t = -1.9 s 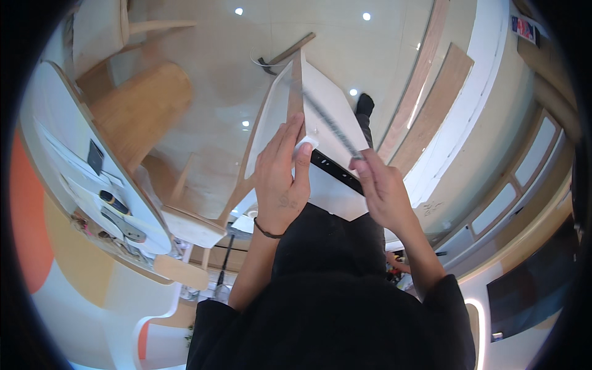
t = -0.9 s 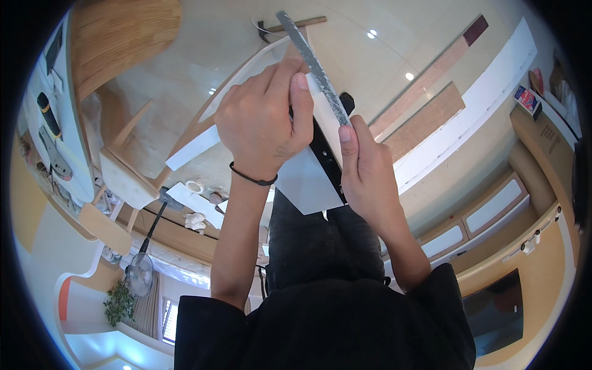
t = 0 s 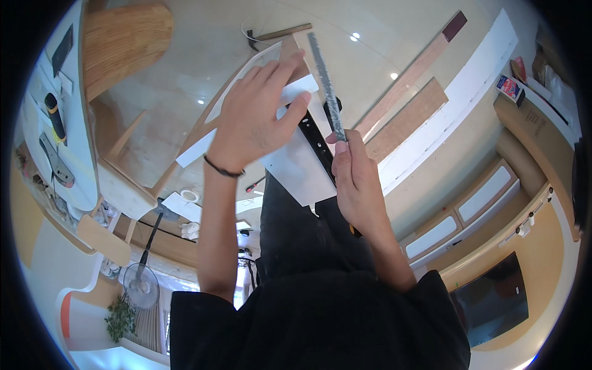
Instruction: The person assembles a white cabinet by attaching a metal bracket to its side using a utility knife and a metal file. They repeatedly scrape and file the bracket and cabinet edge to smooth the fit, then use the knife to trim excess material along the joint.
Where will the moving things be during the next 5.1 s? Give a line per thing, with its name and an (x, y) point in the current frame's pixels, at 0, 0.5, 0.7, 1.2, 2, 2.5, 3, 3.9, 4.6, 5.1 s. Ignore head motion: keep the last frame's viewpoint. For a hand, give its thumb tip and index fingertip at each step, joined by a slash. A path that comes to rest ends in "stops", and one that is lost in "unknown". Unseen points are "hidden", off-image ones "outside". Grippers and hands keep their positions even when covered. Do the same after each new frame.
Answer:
long metal file with black and orange handle: (333, 113) (322, 125) (320, 96) (322, 111) (320, 113) (319, 102) (321, 122) (322, 120) (326, 128) (339, 140)
white drawer with black slide rail: (278, 128) (267, 108) (268, 104) (271, 100) (268, 100) (267, 100) (262, 96) (267, 99) stops
left hand: (303, 93)/(300, 67) (314, 112)/(317, 79) (311, 114)/(315, 80) (315, 116)/(316, 84) (321, 116)/(318, 89) (323, 113)/(319, 89) (314, 95)/(319, 87) (315, 92)/(320, 88) (314, 94)/(317, 65) (314, 94)/(307, 66)
right hand: (339, 144)/(334, 143) (320, 153)/(313, 159) (320, 124)/(313, 134) (318, 139)/(313, 149) (318, 134)/(312, 147) (315, 123)/(309, 137) (311, 150)/(309, 161) (317, 145)/(315, 157) (323, 144)/(318, 161) (325, 175)/(324, 176)

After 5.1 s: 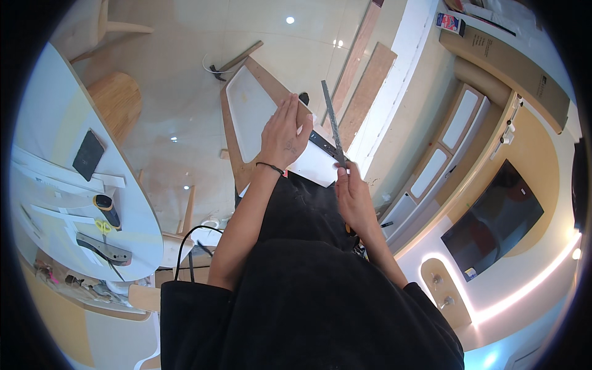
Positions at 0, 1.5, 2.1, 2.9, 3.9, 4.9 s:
long metal file with black and orange handle: (338, 143) (326, 138) (329, 138) (324, 126) (316, 145) (312, 176)
white drawer with black slide rail: (278, 129) (281, 129) (281, 128) (282, 128) (322, 129) (313, 130)
left hand: (309, 118)/(293, 97) (305, 116)/(295, 95) (306, 115)/(295, 96) (305, 115)/(294, 98) (296, 119)/(295, 116) (292, 121)/(295, 114)
right hand: (339, 167)/(336, 167) (332, 158)/(334, 167) (337, 151)/(339, 162) (325, 135)/(329, 144) (321, 163)/(312, 164) (308, 189)/(306, 173)

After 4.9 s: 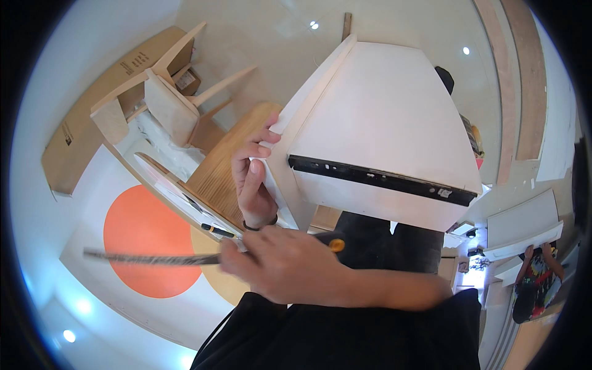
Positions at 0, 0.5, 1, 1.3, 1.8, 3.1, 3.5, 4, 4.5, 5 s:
long metal file with black and orange handle: (208, 259) (292, 202) (294, 201) (301, 183) (348, 208) (327, 195) (335, 182) (328, 191) (323, 210) (325, 205)
white drawer with black slide rail: (356, 141) (362, 138) (361, 133) (363, 135) (356, 152) (307, 135) (301, 128) (301, 126) (300, 126) (296, 123)
left hand: (255, 166)/(267, 150) (253, 163)/(269, 133) (251, 164)/(269, 138) (254, 162)/(271, 141) (272, 134)/(291, 129) (304, 158)/(306, 119) (294, 149)/(301, 111) (294, 150)/(305, 118) (295, 151)/(308, 118) (285, 143)/(302, 108)
right hand: (231, 268)/(244, 248) (320, 243)/(313, 197) (321, 241)/(317, 200) (316, 239)/(322, 190) (355, 244)/(365, 224) (319, 232)/(334, 199) (320, 227)/(339, 197) (317, 227)/(335, 198) (309, 244)/(328, 217) (309, 236)/(334, 212)

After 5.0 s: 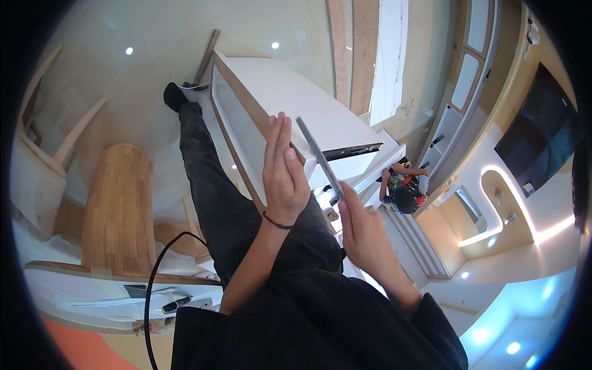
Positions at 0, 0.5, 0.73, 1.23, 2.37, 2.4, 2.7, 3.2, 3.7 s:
long metal file with black and orange handle: (333, 180) (332, 184) (333, 180) (327, 184) (333, 174) (329, 172) (348, 179) (327, 181) (333, 175)
right hand: (339, 204)/(338, 182) (339, 205)/(339, 185) (337, 207)/(340, 185) (329, 211)/(334, 189) (337, 198)/(337, 182) (336, 192)/(336, 177) (352, 203)/(345, 196) (336, 203)/(335, 189) (335, 194)/(337, 177)

